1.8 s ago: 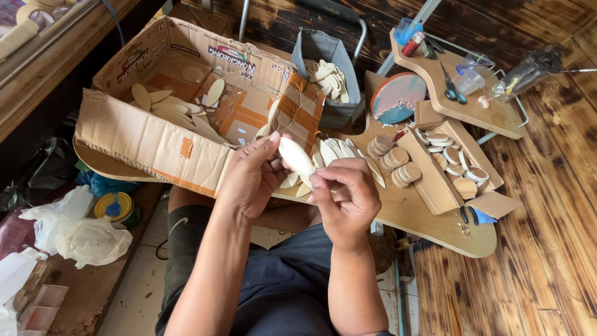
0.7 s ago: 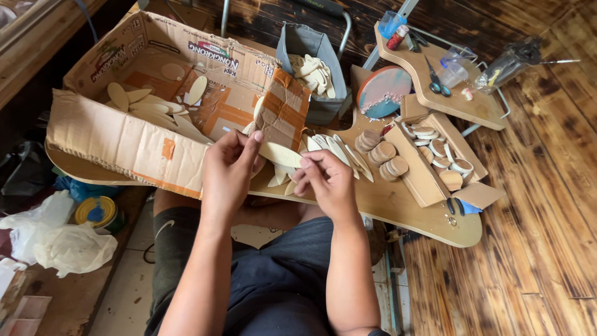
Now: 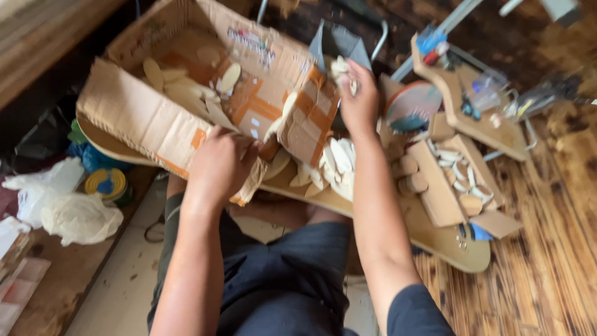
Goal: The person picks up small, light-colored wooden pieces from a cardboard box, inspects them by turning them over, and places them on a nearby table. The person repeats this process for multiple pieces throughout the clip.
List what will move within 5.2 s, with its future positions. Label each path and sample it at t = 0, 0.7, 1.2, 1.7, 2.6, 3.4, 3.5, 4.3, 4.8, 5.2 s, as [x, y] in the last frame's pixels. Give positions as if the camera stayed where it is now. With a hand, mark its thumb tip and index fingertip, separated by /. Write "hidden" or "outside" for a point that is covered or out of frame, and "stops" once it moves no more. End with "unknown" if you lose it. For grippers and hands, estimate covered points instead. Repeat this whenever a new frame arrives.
pale surfboard-shaped wooden piece: [218, 115] [228, 99] [263, 82] [299, 140] [285, 140] [307, 145] [307, 146] [306, 157] [294, 150] [272, 170]
left hand: [259, 146]/[254, 153] [256, 149]/[257, 147] [260, 138]/[260, 134] [282, 132]/[277, 112] [263, 121]/[248, 118] [264, 123]/[266, 123] [268, 125]/[268, 131] [281, 133]/[281, 147] [298, 148]/[289, 124] [262, 125]/[279, 157]
right hand: [346, 78]/[354, 59] [235, 96]/[233, 91] [263, 86]/[265, 56] [296, 151]/[305, 151] [311, 153]/[294, 138] [314, 156]/[309, 157] [318, 156]/[308, 164] [324, 154]/[311, 180] [299, 163]/[292, 188] [255, 193]/[274, 207]

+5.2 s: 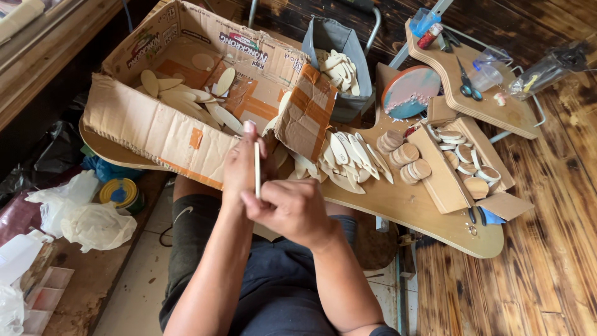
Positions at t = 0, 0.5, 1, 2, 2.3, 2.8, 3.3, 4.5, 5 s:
pale surfboard-shaped wooden piece: [257, 169] [254, 171] [346, 165] hidden hidden hidden hidden hidden hidden
pale wooden surfboard marked BALI: [228, 119] [228, 119] [228, 119] [228, 119] [226, 120] [263, 98] [269, 142] [297, 138] [300, 138]
left hand: [252, 126]/[271, 157] [265, 134]/[266, 157] [244, 121]/[250, 113] [212, 117]/[226, 134] [213, 114]/[227, 130] [219, 114]/[229, 115] [250, 131]/[252, 120] [269, 133]/[276, 119] [270, 128]/[276, 118]
right hand: [244, 192]/[266, 205] [242, 194]/[256, 197] [363, 160]/[357, 152] [248, 91]/[243, 86] [239, 130]/[241, 130] [278, 107]/[273, 112] [278, 152]/[274, 148] [310, 158]/[320, 140] [324, 158]/[338, 149]

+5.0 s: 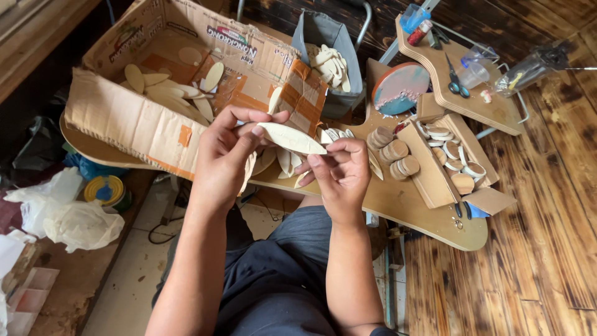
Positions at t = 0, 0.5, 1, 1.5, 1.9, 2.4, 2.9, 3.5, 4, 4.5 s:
pale wooden surfboard marked BALI: [292, 139] [289, 160] [270, 172] [289, 178] [281, 177] [277, 169] [286, 176] [276, 172] [273, 166] [257, 172]
left hand: [261, 127]/[267, 117] [259, 139]/[268, 129] [244, 144]/[250, 146] [255, 150]/[261, 151] [249, 150]/[256, 150] [251, 153]/[257, 140] [258, 149]/[254, 165] [251, 145]/[266, 144] [297, 179]/[272, 119] [287, 167]/[257, 139]
right hand: [316, 156]/[330, 148] [314, 177]/[325, 176] [308, 187]/[319, 178] [312, 195]/[330, 187] [302, 198]/[317, 193] [313, 181]/[321, 172] [336, 170]/[331, 180] [329, 178]/[325, 186] [311, 186]/[307, 198] [297, 191]/[299, 206]

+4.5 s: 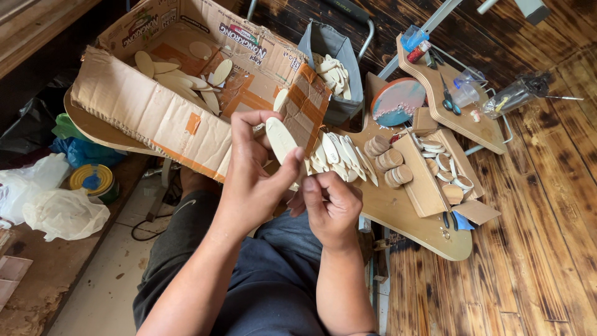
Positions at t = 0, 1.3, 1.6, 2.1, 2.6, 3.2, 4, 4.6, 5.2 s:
pale wooden surfboard marked BALI: [285, 149] [292, 158] [296, 159] [287, 150] [284, 151] [284, 151] [284, 151] [289, 151] [300, 150]
left hand: [303, 154]/[277, 125] [284, 133]/[292, 118] [290, 137]/[301, 126] [267, 125]/[271, 110] [267, 125]/[268, 108] [266, 125]/[268, 108] [266, 125]/[268, 108] [266, 126]/[270, 111] [267, 122]/[279, 125]
right hand: [309, 181]/[307, 196] [288, 191]/[303, 173] [294, 188]/[308, 174] [298, 184]/[307, 189] [297, 186]/[307, 189] [294, 187]/[305, 190] [293, 187]/[305, 193] [301, 187]/[309, 183] [327, 179]/[327, 178]

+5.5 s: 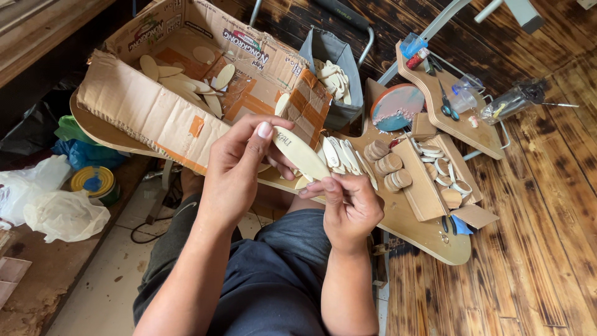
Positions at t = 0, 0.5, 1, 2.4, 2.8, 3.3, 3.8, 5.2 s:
pale wooden surfboard marked BALI: [300, 154] [301, 161] [301, 172] [296, 181] [289, 161] [314, 152] hidden hidden
pale wooden surfboard marked BALI: [214, 105] [214, 105] [214, 105] [214, 105] [214, 105] [214, 105] [214, 105] [201, 110]
left hand: [266, 126]/[288, 123] [272, 129]/[289, 130] [279, 128]/[287, 157] [290, 134]/[292, 165] [267, 125]/[286, 124] [269, 137]/[276, 128] [223, 139]/[226, 136] [213, 138]/[219, 137]
right hand: [331, 180]/[329, 180] [319, 192]/[325, 183] [311, 204]/[317, 199] [286, 219]/[305, 207] [301, 198]/[305, 185] [324, 168]/[325, 166] [354, 83]/[369, 80] [220, 109]/[227, 116]

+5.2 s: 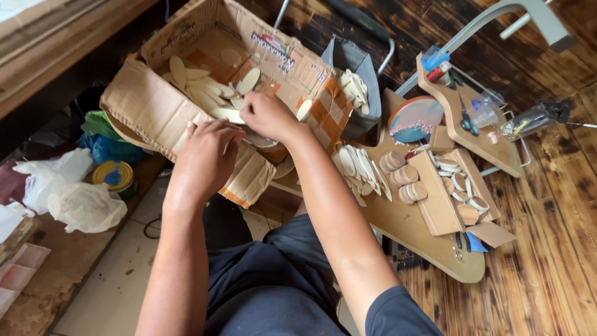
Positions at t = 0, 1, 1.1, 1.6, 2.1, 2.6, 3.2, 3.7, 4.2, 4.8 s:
pale wooden surfboard marked BALI: [229, 115] [299, 143] [300, 143] [321, 150] [318, 146] [324, 155] [321, 142] [317, 151] [310, 157] [316, 160]
left hand: [239, 142]/[243, 141] [276, 136]/[282, 111] [276, 136]/[282, 108] [294, 164]/[302, 145] [308, 182]/[307, 166] [300, 157]/[301, 146] [292, 141]/[290, 128] [271, 130]/[284, 130] [278, 130]/[276, 162] [280, 135]/[294, 152]
right hand: [244, 114]/[250, 120] [317, 150]/[319, 139] [323, 153]/[323, 141] [344, 151]/[353, 127] [327, 152]/[331, 123] [318, 155]/[335, 146] [342, 147]/[338, 138] [331, 156]/[328, 147] [333, 153]/[327, 165] [344, 152]/[331, 175]

